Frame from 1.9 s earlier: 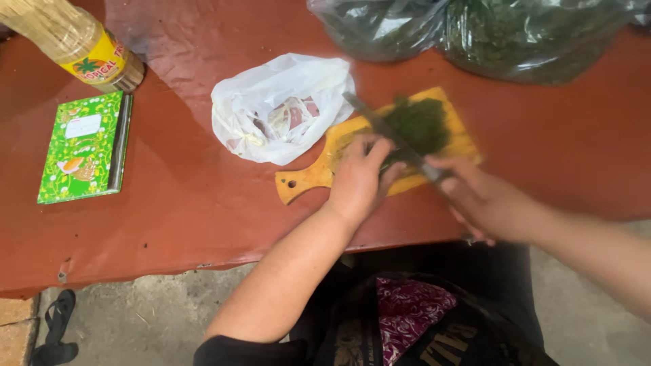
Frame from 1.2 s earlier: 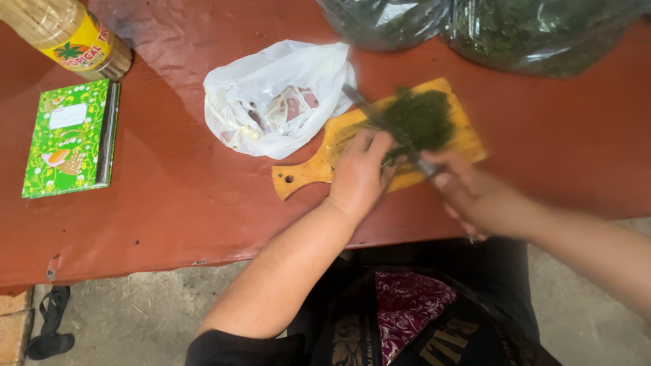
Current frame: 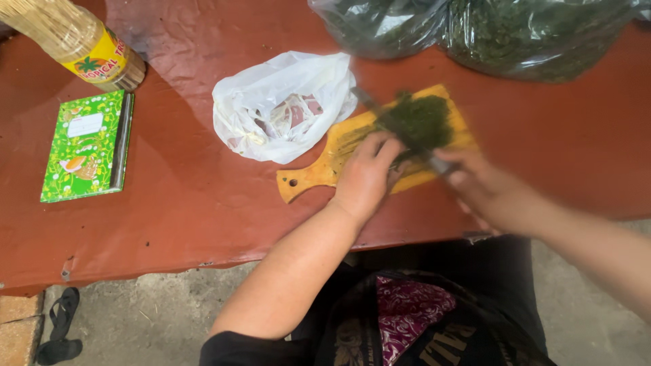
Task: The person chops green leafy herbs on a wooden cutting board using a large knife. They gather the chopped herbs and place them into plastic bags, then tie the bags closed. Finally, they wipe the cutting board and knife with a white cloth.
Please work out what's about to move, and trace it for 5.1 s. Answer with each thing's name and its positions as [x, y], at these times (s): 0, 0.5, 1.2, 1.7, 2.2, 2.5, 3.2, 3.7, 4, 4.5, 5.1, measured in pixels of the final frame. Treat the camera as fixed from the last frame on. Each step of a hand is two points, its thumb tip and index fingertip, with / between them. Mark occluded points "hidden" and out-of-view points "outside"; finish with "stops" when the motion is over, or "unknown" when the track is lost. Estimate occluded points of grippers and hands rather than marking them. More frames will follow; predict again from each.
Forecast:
large knife with wooden handle: [419, 148] [443, 169] [431, 170] [409, 155] [409, 155] [422, 167] [412, 158] [417, 151] [426, 158] [432, 170] [422, 170]
left hand: [406, 164]/[402, 146] [402, 158]/[392, 146] [400, 156]/[393, 153] [405, 172]/[396, 153] [403, 166]/[399, 154] [405, 167]/[398, 154] [404, 174]/[399, 158] [405, 161]/[387, 146] [407, 171]/[394, 152] [398, 162]/[396, 160] [397, 165]/[397, 161]
right hand: [450, 177]/[439, 152] [486, 215]/[473, 183] [462, 204]/[454, 182] [442, 187]/[433, 163] [434, 183]/[431, 167] [446, 196]/[440, 172] [442, 187]/[435, 167] [448, 178]/[435, 153] [464, 196]/[450, 164] [467, 208]/[452, 178] [451, 204]/[442, 180]

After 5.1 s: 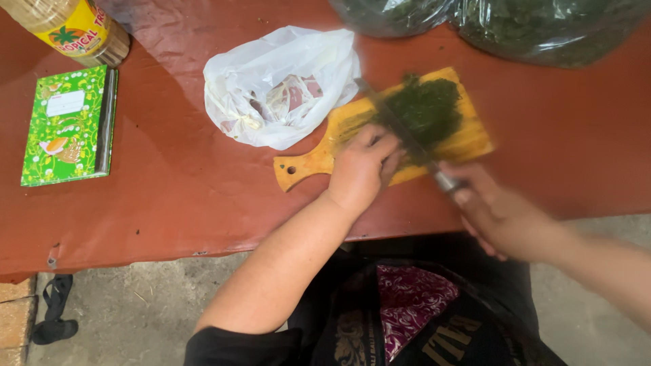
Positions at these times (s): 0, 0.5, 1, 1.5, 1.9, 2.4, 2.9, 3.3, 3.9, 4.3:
large knife with wooden handle: [424, 159] [422, 157] [411, 152] [415, 137] [436, 147] [444, 164] [404, 136] [413, 145] [415, 142] [433, 165]
left hand: [398, 153]/[399, 149] [397, 155]/[397, 144] [399, 162]/[399, 151] [402, 157]/[398, 144] [414, 156]/[400, 136] [405, 147]/[399, 136] [395, 143]/[397, 136] [397, 148]/[395, 136] [392, 149]/[388, 140] [393, 150]/[392, 144]
right hand: [454, 196]/[445, 169] [449, 189]/[437, 161] [437, 183]/[429, 160] [443, 163]/[432, 141] [472, 181]/[459, 152] [475, 202]/[463, 170] [428, 163]/[421, 143] [441, 173]/[433, 152] [450, 176]/[437, 147] [464, 202]/[453, 174]

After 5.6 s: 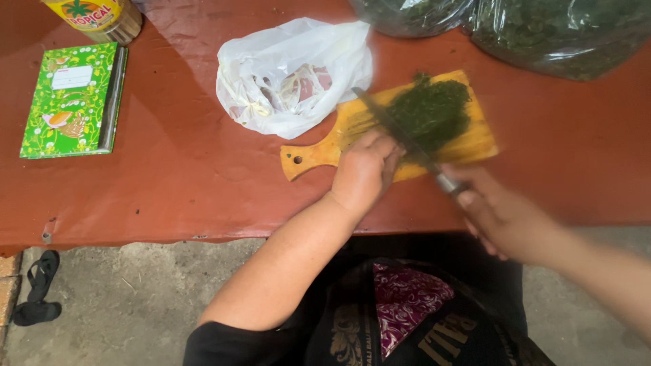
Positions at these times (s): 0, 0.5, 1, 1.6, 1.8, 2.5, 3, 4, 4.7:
large knife with wooden handle: [426, 163] [408, 150] [420, 157] [406, 149] [414, 150] [405, 152] [410, 159] [404, 157] [419, 142]
left hand: [399, 151]/[399, 148] [391, 157]/[393, 150] [397, 152]/[395, 150] [392, 157]/[394, 155] [392, 156]/[388, 154] [390, 159]/[392, 156] [391, 158]/[390, 154] [384, 158]/[382, 157] [392, 148]/[393, 144]
right hand: [457, 197]/[447, 171] [433, 179]/[427, 157] [452, 193]/[442, 165] [433, 179]/[429, 156] [444, 184]/[434, 157] [429, 179]/[419, 152] [438, 189]/[429, 163] [433, 189]/[423, 160] [452, 170]/[440, 149]

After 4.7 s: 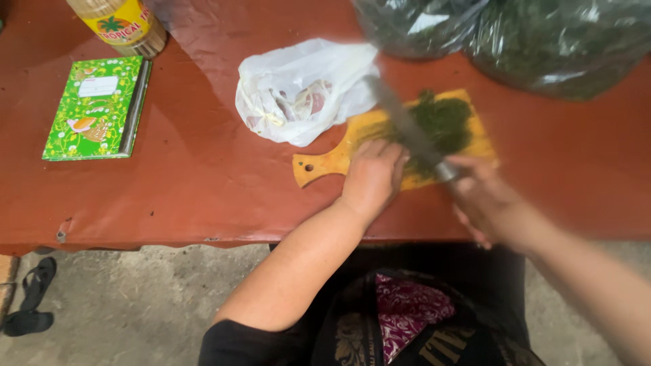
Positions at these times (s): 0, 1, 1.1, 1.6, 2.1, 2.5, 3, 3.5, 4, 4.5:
large knife with wooden handle: [428, 153] [478, 140] [479, 138] [468, 134] [481, 148] [460, 165] [434, 193] [518, 144] [515, 151] [512, 165]
bunch of green leafy herbs: [433, 129] [452, 121] [452, 121] [452, 121] [452, 121] [452, 121] [441, 123] [440, 118] [439, 127] [453, 120]
left hand: [403, 157]/[404, 153] [452, 190]/[501, 143] [447, 189]/[494, 145] [434, 152]/[478, 118] [396, 118]/[414, 104] [372, 115]/[414, 114] [385, 108]/[395, 103] [426, 177]/[393, 93] [439, 84]/[438, 82] [439, 174]/[443, 85]
right hand: [460, 179]/[448, 160] [528, 168]/[501, 178] [524, 166]/[500, 179] [515, 164]/[491, 178] [527, 183]/[498, 185] [500, 198]/[480, 194] [483, 226]/[463, 214] [550, 180]/[528, 169] [555, 180]/[544, 162] [544, 195]/[532, 179]

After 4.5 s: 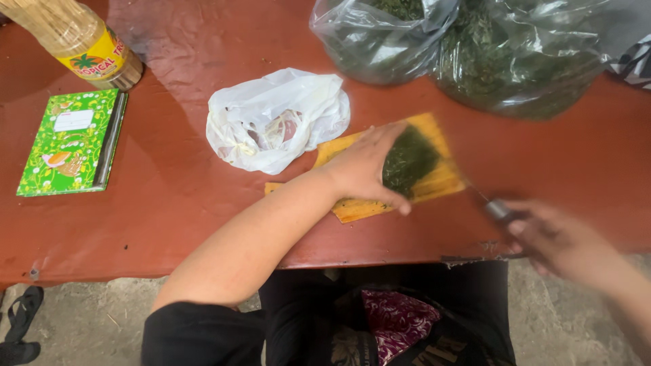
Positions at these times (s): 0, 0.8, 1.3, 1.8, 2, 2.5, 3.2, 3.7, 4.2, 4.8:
large knife with wooden handle: [480, 195] [468, 206] [460, 210] [477, 205] [481, 204] [478, 199] [494, 187] [468, 181] [465, 173] [477, 159]
bunch of green leafy herbs: [409, 161] [407, 166] [410, 160] [411, 158] [413, 157] [413, 153] [413, 165] [379, 145] [416, 91] outside
left hand: [403, 211]/[402, 121] [405, 212]/[401, 128] [416, 201]/[403, 124] [425, 187]/[422, 130] [425, 179]/[424, 137] [424, 166]/[426, 150] [419, 173]/[424, 161] [375, 121]/[381, 110] [411, 49]/[426, 57] outside
right hand: [512, 227]/[501, 208] [493, 246]/[485, 226] [497, 247]/[479, 227] [518, 249]/[493, 225] [521, 247]/[497, 227] [516, 240]/[491, 219] [516, 232]/[516, 203] [500, 228]/[503, 201] [490, 217]/[490, 183] [507, 200]/[507, 172]

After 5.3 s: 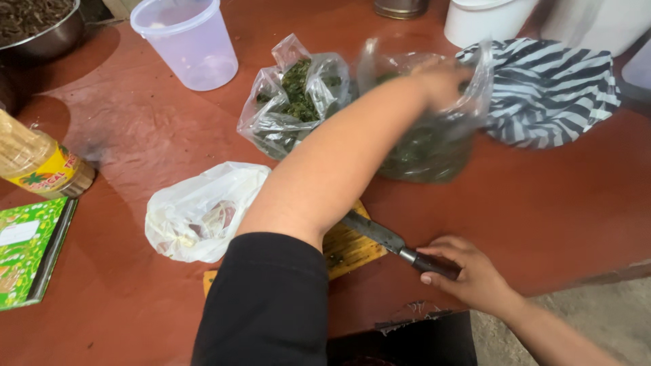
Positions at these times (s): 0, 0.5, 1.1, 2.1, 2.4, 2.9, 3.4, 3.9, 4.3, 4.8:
large knife with wooden handle: [392, 243] [390, 247] [390, 246] [390, 247] [391, 247] [391, 247] [391, 254] [395, 273] [386, 271] [385, 273]
left hand: [479, 110]/[481, 72] [480, 27]/[481, 38] [424, 87]/[424, 89] [442, 66]/[438, 64] [444, 59]/[444, 55] [431, 50]/[436, 41] [433, 101]/[425, 92] [274, 280]/[273, 274] [279, 284]/[294, 270] [319, 303]/[326, 289]
right hand: [424, 279]/[418, 253] [423, 282]/[418, 256] [422, 283]/[417, 256] [423, 284]/[417, 259] [423, 285]/[417, 258] [422, 285]/[416, 258] [427, 294]/[423, 263] [432, 318]/[426, 289] [418, 315]/[412, 286] [419, 320]/[411, 291]

